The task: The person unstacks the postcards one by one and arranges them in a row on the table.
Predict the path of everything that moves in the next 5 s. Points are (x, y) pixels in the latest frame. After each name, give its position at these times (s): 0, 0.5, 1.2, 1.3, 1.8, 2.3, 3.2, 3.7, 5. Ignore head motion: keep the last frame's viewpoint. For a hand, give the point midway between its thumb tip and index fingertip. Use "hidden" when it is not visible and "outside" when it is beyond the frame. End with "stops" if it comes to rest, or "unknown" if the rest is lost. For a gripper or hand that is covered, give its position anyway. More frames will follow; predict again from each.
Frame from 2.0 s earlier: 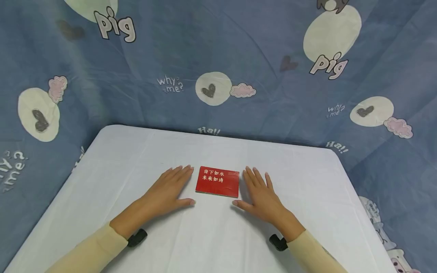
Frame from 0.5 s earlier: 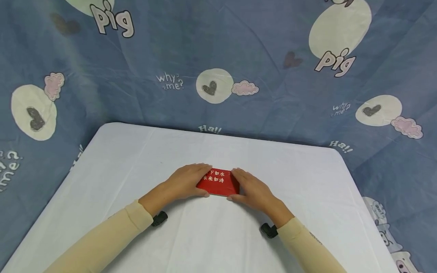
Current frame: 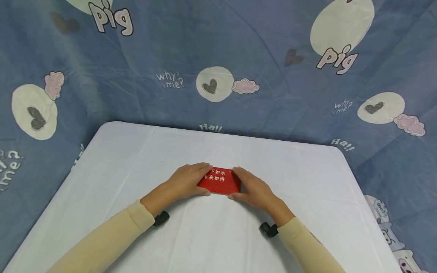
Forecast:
red postcard with two lines of white text: (219, 180) (219, 180) (219, 181) (219, 181) (219, 180) (217, 172) (209, 150) (207, 143) (201, 141)
left hand: (204, 180) (204, 180) (204, 181) (204, 180) (204, 180) (200, 172) (194, 150) (194, 144) (188, 141)

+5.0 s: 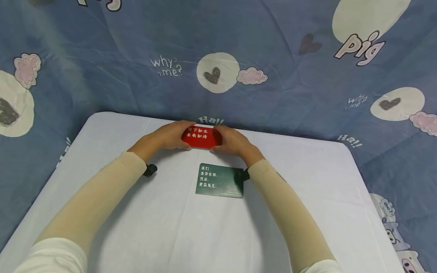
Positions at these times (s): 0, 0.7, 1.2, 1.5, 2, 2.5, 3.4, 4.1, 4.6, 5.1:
left hand: (187, 136) (187, 136) (192, 135) (199, 137) (206, 153) (207, 171) (204, 181) (203, 180) (204, 179) (207, 175)
right hand: (206, 139) (206, 140) (211, 142) (213, 143) (217, 153) (217, 173) (223, 183) (224, 182) (225, 182) (229, 178)

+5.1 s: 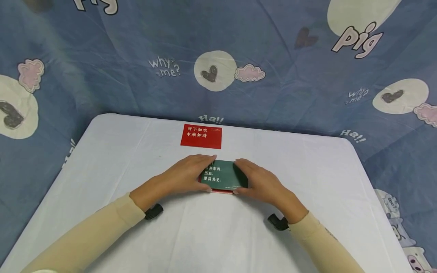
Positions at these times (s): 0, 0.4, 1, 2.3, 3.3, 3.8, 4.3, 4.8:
green postcard with four lines of white text: (224, 175) (228, 171) (234, 162) (246, 146) (247, 144) stops
left hand: (207, 173) (210, 168) (217, 160) (231, 146) (233, 142) stops
right hand: (228, 176) (232, 172) (239, 164) (249, 148) (249, 144) stops

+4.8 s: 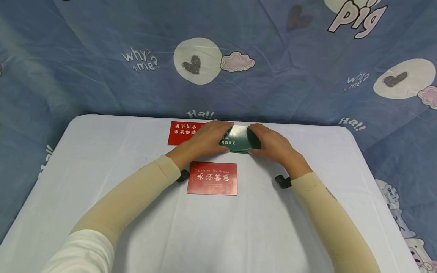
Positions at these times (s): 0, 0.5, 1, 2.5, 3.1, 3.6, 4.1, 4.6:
green postcard with four lines of white text: (239, 138) (240, 137) (246, 136) (271, 138) (277, 139) stops
left hand: (224, 138) (225, 137) (231, 135) (259, 137) (265, 138) stops
right hand: (243, 140) (244, 139) (250, 138) (275, 138) (281, 139) stops

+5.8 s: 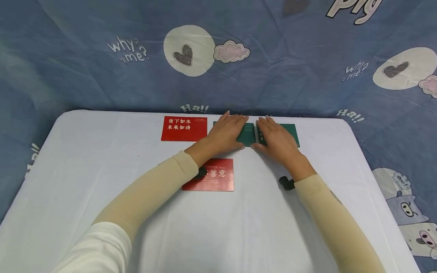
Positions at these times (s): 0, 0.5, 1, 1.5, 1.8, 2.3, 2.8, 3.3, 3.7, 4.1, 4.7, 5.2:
red postcard with four large characters: (208, 174) (208, 174) (208, 174) (208, 174) (209, 175) (209, 175) (208, 174) (209, 175) (209, 175) (209, 174) (211, 174) (221, 174)
left hand: (240, 132) (234, 132) (217, 148) (199, 175) (194, 177) (195, 175) (194, 176) (193, 175) (193, 176) (194, 176) (196, 175) (205, 173)
right hand: (248, 134) (246, 139) (228, 157) (215, 177) stops

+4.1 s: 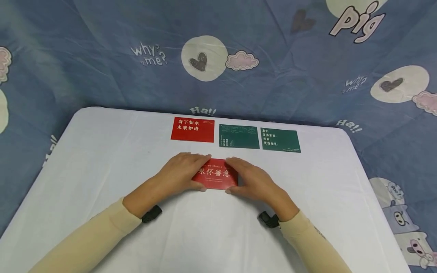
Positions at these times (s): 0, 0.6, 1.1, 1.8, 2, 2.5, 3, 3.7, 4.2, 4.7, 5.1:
red postcard with four large characters: (214, 174) (217, 173) (227, 173) (245, 173) (254, 174) (269, 172) (279, 172) (284, 171) stops
left hand: (202, 174) (204, 173) (213, 171) (233, 170) (240, 173) (254, 172) (265, 173) (273, 172) stops
right hand: (220, 176) (223, 175) (234, 175) (252, 174) (260, 176) (273, 174) (281, 172) (284, 171) stops

